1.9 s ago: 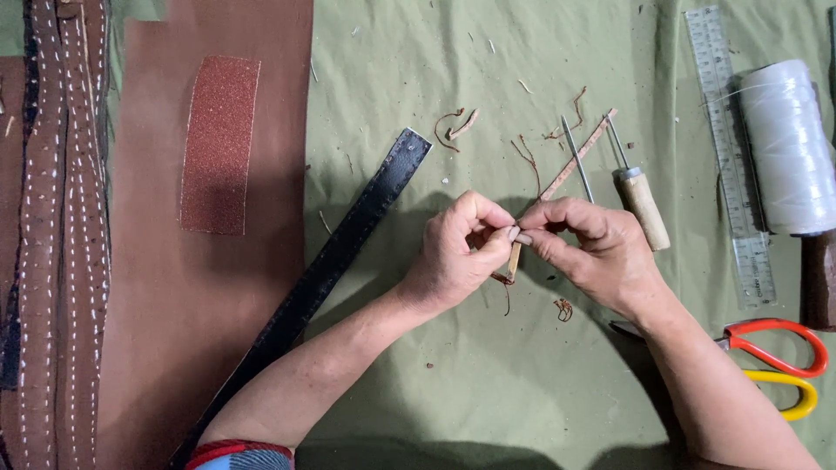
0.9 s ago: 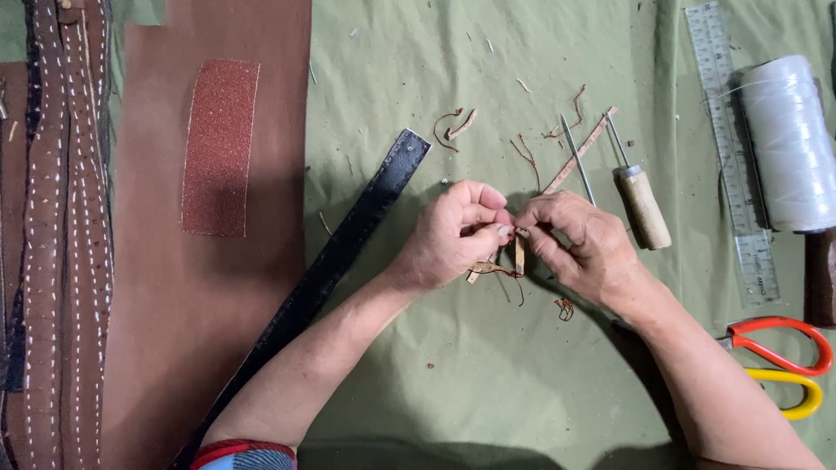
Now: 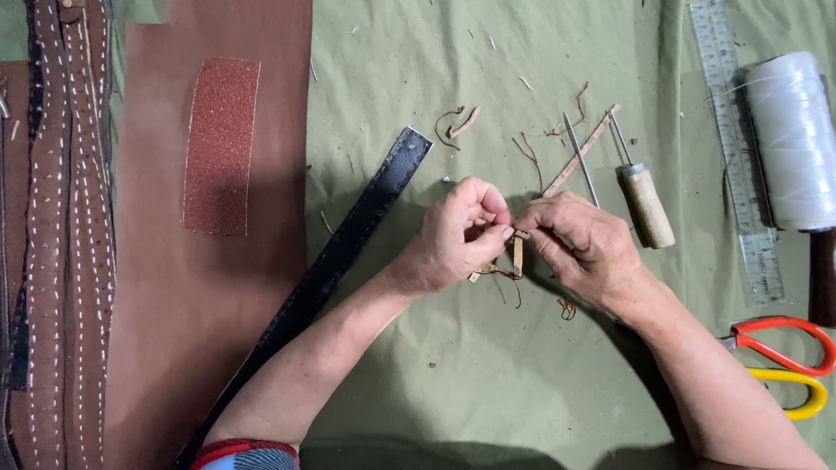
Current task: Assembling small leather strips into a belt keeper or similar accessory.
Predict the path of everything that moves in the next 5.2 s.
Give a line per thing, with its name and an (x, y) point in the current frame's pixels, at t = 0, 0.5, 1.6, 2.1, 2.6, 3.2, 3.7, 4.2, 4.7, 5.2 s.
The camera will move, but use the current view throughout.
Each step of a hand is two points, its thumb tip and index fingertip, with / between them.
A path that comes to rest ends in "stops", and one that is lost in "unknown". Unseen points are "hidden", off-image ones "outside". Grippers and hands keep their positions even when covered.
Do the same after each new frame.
small frame of tan strips tied with brown thread: (502, 255) (500, 254) (505, 260) (513, 271) (502, 262) (473, 239) (492, 264) (485, 253) (498, 263) (498, 264)
left hand: (506, 231)/(502, 210) (497, 226)/(495, 210) (503, 236)/(505, 215) (520, 241)/(528, 228) outside (551, 399)/(578, 399) (491, 248)/(487, 241) (471, 240)/(473, 215) (485, 242)/(490, 231) (494, 256)/(504, 251)
right hand: (518, 231)/(519, 229) (522, 229)/(522, 223) (525, 236)/(527, 228) (535, 222)/(543, 213) (532, 235)/(548, 247) (506, 259)/(511, 228) (515, 233)/(515, 230) (525, 218)/(511, 213) (520, 240)/(512, 235) (517, 227)/(513, 233)

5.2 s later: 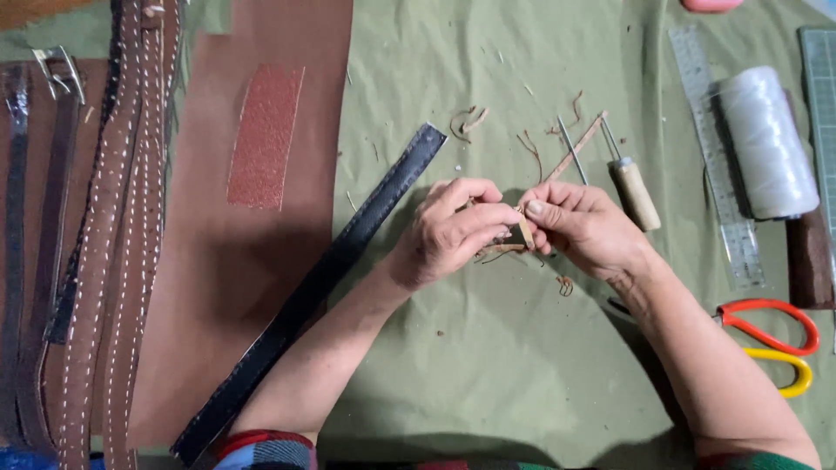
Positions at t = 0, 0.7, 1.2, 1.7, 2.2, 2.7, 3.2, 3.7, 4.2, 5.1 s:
small frame of tan strips tied with brown thread: (509, 235) (496, 232) (498, 221) (499, 226) (504, 240) (492, 249) (514, 264) (530, 262) (507, 214) (501, 241)
left hand: (506, 225)/(515, 217) (496, 210)/(497, 212) (492, 210)/(495, 204) (495, 208)/(499, 203) (503, 232)/(493, 223) (507, 230)/(500, 223) (510, 243)/(506, 234) (509, 232)/(508, 231) (489, 203)/(490, 206) (500, 216)/(504, 198)
right hand: (527, 206)/(523, 213) (519, 210)/(517, 218) (526, 206)/(523, 212) (524, 211)/(526, 215) (517, 226)/(516, 231) (515, 224)/(512, 228) (511, 233)/(512, 229) (520, 217)/(515, 205) (490, 237)/(502, 207) (513, 219)/(511, 209)

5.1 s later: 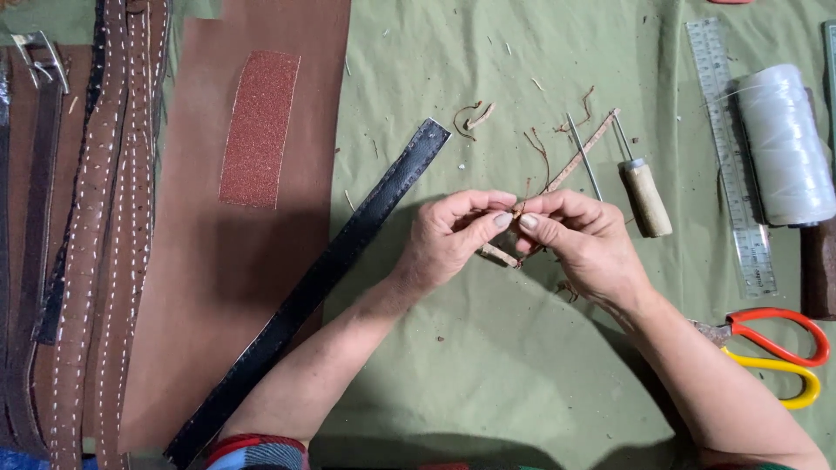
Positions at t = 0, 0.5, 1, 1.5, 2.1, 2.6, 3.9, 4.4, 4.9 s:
left hand: (507, 217)/(511, 197) (511, 217)/(513, 213) (492, 207)/(496, 208) (498, 216)/(502, 211) stops
right hand: (520, 220)/(518, 210) (518, 218)/(519, 210) (519, 220)/(522, 217) (519, 227)/(512, 229) (525, 226)/(525, 221) (523, 220)/(534, 210) (530, 223)/(532, 213) (529, 220)/(534, 202) (525, 220)/(526, 212)

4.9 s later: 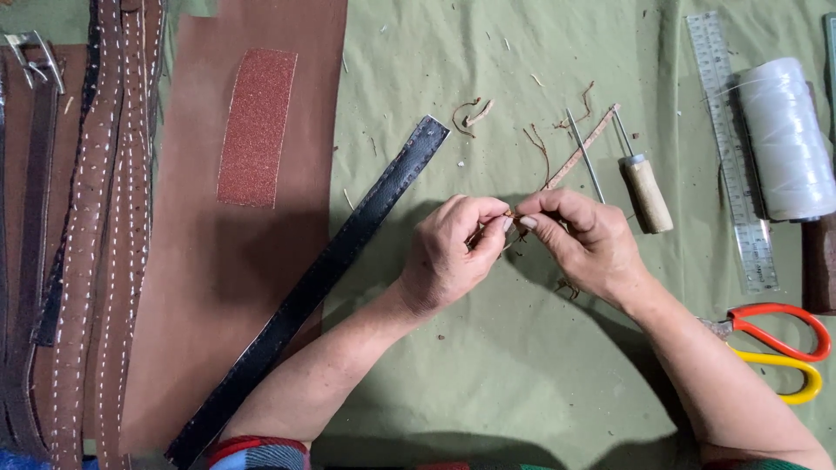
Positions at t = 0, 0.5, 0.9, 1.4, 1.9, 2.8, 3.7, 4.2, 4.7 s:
small frame of tan strips tied with brown thread: (507, 230) (512, 232) (501, 234) (503, 234) (508, 242) (498, 228) (502, 220) (446, 259) (487, 259)
left hand: (500, 218)/(502, 213) (501, 217)/(505, 214) (503, 227)/(508, 224) (502, 220)/(508, 221) (502, 222)/(510, 212) (489, 198)/(490, 187) (489, 224)/(492, 206) (427, 250)/(422, 226) (465, 252)/(465, 247)
right hand: (523, 217)/(524, 209) (523, 231)/(527, 218) (527, 228)/(534, 213) (526, 231)/(536, 212) (525, 233)/(528, 213) (521, 228)/(519, 198) (522, 213)/(525, 206) (459, 254)/(460, 244) (510, 253)/(509, 242)

